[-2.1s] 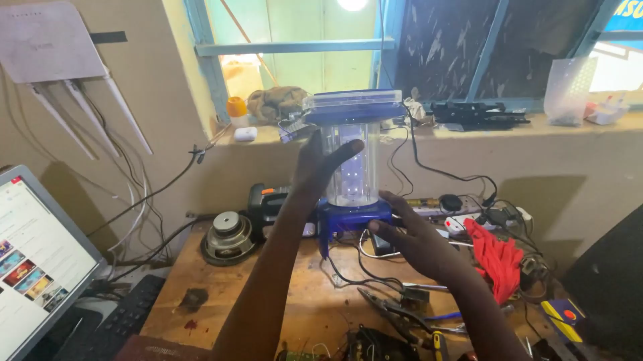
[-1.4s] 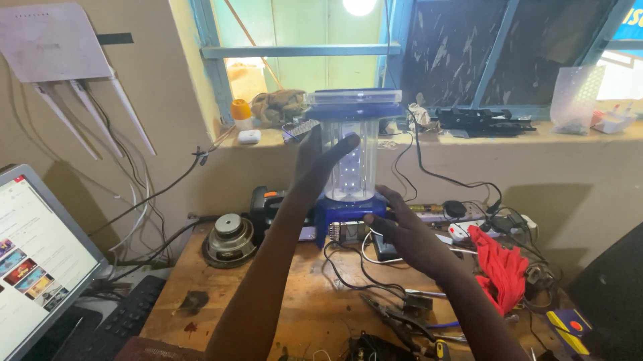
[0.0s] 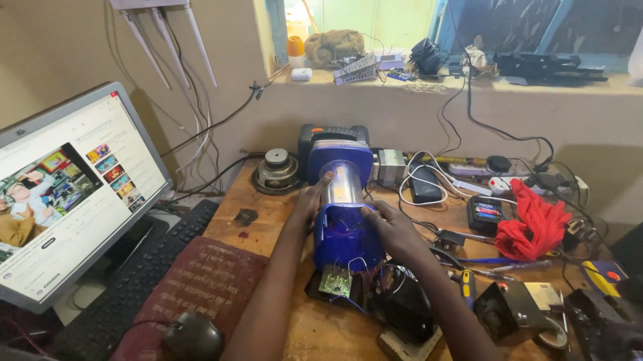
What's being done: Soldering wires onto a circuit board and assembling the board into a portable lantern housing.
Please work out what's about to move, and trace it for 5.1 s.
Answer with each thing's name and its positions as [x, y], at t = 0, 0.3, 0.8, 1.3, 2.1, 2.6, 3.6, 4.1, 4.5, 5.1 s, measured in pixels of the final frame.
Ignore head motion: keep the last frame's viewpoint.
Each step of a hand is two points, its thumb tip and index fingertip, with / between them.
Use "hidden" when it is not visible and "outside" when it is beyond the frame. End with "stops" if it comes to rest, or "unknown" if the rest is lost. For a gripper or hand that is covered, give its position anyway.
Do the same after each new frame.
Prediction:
green circuit board on black panel: [336, 282] [336, 282] [336, 282] [336, 282] [336, 282] [336, 282] [363, 253] [380, 237] [375, 239] [369, 241]
left hand: [339, 173]/[340, 193] [317, 180]/[314, 177] [343, 233]/[340, 231] [333, 233]/[335, 229] [333, 234]/[336, 230] [328, 239]/[331, 215] [301, 253]/[308, 220] [380, 268]/[365, 209] [357, 265]/[362, 215] [347, 251]/[367, 216]
right hand: [357, 210]/[356, 205] [361, 209]/[358, 204] [346, 237]/[346, 230] [359, 230]/[357, 228] [334, 243]/[337, 237] [349, 245]/[346, 230] [373, 292]/[385, 226] [392, 266]/[401, 215] [401, 253]/[401, 222] [392, 256]/[398, 233]

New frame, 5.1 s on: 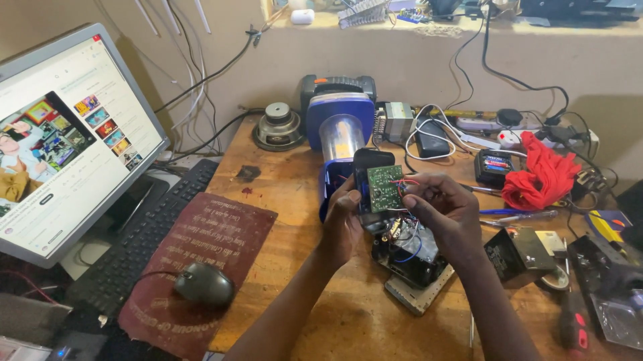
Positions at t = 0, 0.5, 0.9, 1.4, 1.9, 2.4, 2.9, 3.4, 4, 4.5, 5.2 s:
green circuit board on black panel: [383, 187] [383, 186] [385, 186] [385, 187] [387, 184] [386, 187] [387, 188] [410, 193] [434, 208] [446, 212] [445, 218]
blue soldering iron: [638, 299] [638, 299] [638, 299] [638, 299] [638, 299] [638, 299] [638, 299] [638, 299] [638, 299] outside outside
left hand: [363, 194]/[382, 159] [358, 187]/[382, 162] [361, 189]/[380, 163] [368, 198]/[372, 164] [375, 202]/[378, 163] [374, 196]/[386, 168] [378, 205]/[387, 173] [397, 201]/[406, 175] [416, 215]/[416, 188] [432, 218]/[433, 194] [428, 225]/[428, 201]
right hand: [406, 202]/[412, 179] [402, 203]/[408, 181] [404, 201]/[411, 182] [397, 197]/[411, 168] [395, 200]/[400, 188] [397, 194]/[396, 184] [397, 196]/[409, 173] [527, 216]/[549, 198] outside/[639, 313] outside/[638, 313] outside

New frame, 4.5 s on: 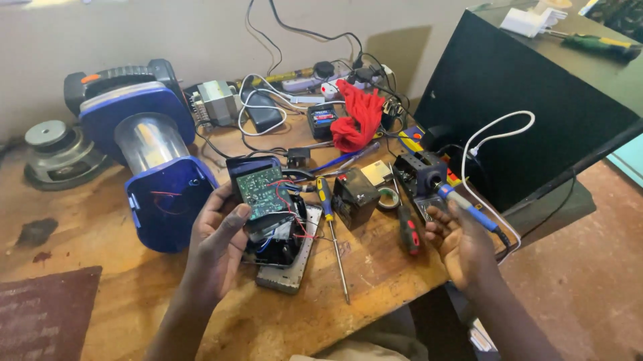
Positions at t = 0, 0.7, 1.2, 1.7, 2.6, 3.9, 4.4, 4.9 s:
green circuit board on black panel: [262, 192] [267, 196] [266, 197] [267, 196] [270, 197] [212, 201] [192, 202] [194, 244]
black plastic housing with wires: [275, 241] [275, 241] [275, 241] [275, 241] [275, 241] [275, 241] [275, 241] [264, 226]
blue soldering iron: [464, 206] [481, 193] [482, 195] [480, 204] [494, 209] [283, 201] [275, 221] [250, 223]
left hand: [247, 205]/[247, 175] [250, 212]/[250, 184] [249, 212]/[249, 185] [250, 212]/[250, 184] [250, 213]/[252, 185] [197, 226]/[185, 177] [170, 223]/[163, 191] [171, 260]/[177, 220]
right hand: [453, 202]/[438, 204] [482, 190]/[479, 184] [480, 192]/[483, 186] [478, 202]/[479, 197] [497, 207]/[502, 206] [298, 191]/[326, 174] [291, 215]/[307, 190] [250, 282]/[250, 214]

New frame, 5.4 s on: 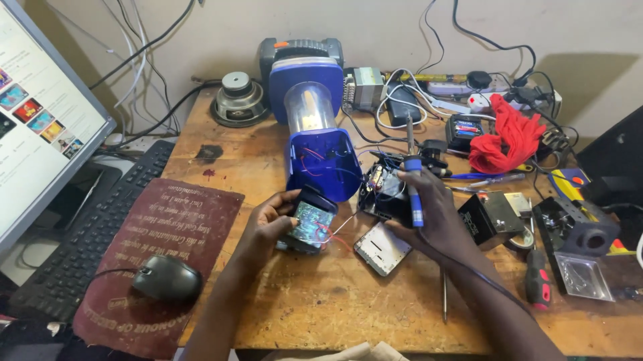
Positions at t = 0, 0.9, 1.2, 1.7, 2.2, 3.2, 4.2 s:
green circuit board on black panel: [310, 223] [334, 227] stops
blue soldering iron: [414, 189] [435, 238] [421, 269] [404, 275] [402, 273] [405, 268] [410, 253]
left hand: [295, 225]/[304, 192] [336, 242]/[303, 213] [328, 248]/[315, 207] [321, 240]/[311, 219] [321, 241]/[310, 219] [321, 239]/[309, 219] [316, 239]/[308, 220]
right hand: [387, 226]/[399, 177] [426, 238]/[425, 223] [404, 265]/[413, 259] [388, 269]/[397, 267] [388, 269]/[394, 268] [389, 262]/[395, 262] [400, 246]/[399, 249]

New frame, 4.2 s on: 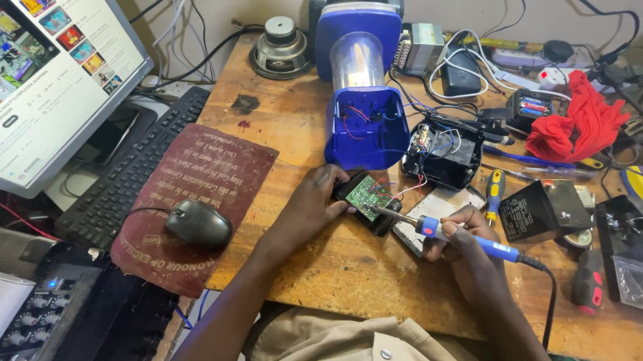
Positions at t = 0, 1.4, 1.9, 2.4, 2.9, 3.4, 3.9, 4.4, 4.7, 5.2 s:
right hand: [448, 227]/[445, 230] [438, 236]/[442, 234] [435, 233]/[441, 234] [441, 228]/[441, 230] [453, 225]/[453, 230] [443, 225]/[443, 232] [452, 220]/[454, 229] [448, 221]/[450, 228] [451, 220]/[453, 229] [459, 225]/[458, 231]

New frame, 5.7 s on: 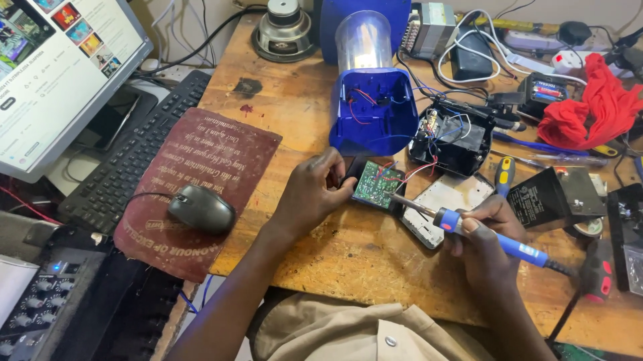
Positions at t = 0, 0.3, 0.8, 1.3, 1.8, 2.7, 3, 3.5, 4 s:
green circuit board on black panel: [379, 186] [376, 178] [372, 188] [382, 179] [380, 172] stops
blue soldering iron: [478, 233] [482, 234] [474, 234] [477, 231] [471, 232] [461, 238] [465, 234] [459, 234] [447, 243]
left hand: [355, 183]/[338, 182] [353, 182]/[334, 183] [350, 176]/[356, 180] [368, 181]/[362, 180] [370, 195]/[353, 186] [359, 192]/[349, 187] [359, 191]/[351, 187] stops
right hand: [466, 223]/[471, 223] [471, 221]/[477, 223] [464, 228]/[465, 219] [464, 221]/[468, 216] [458, 221]/[463, 220] [450, 228]/[454, 226] [454, 219]/[457, 223] [446, 221]/[450, 219] [434, 232]/[440, 237]

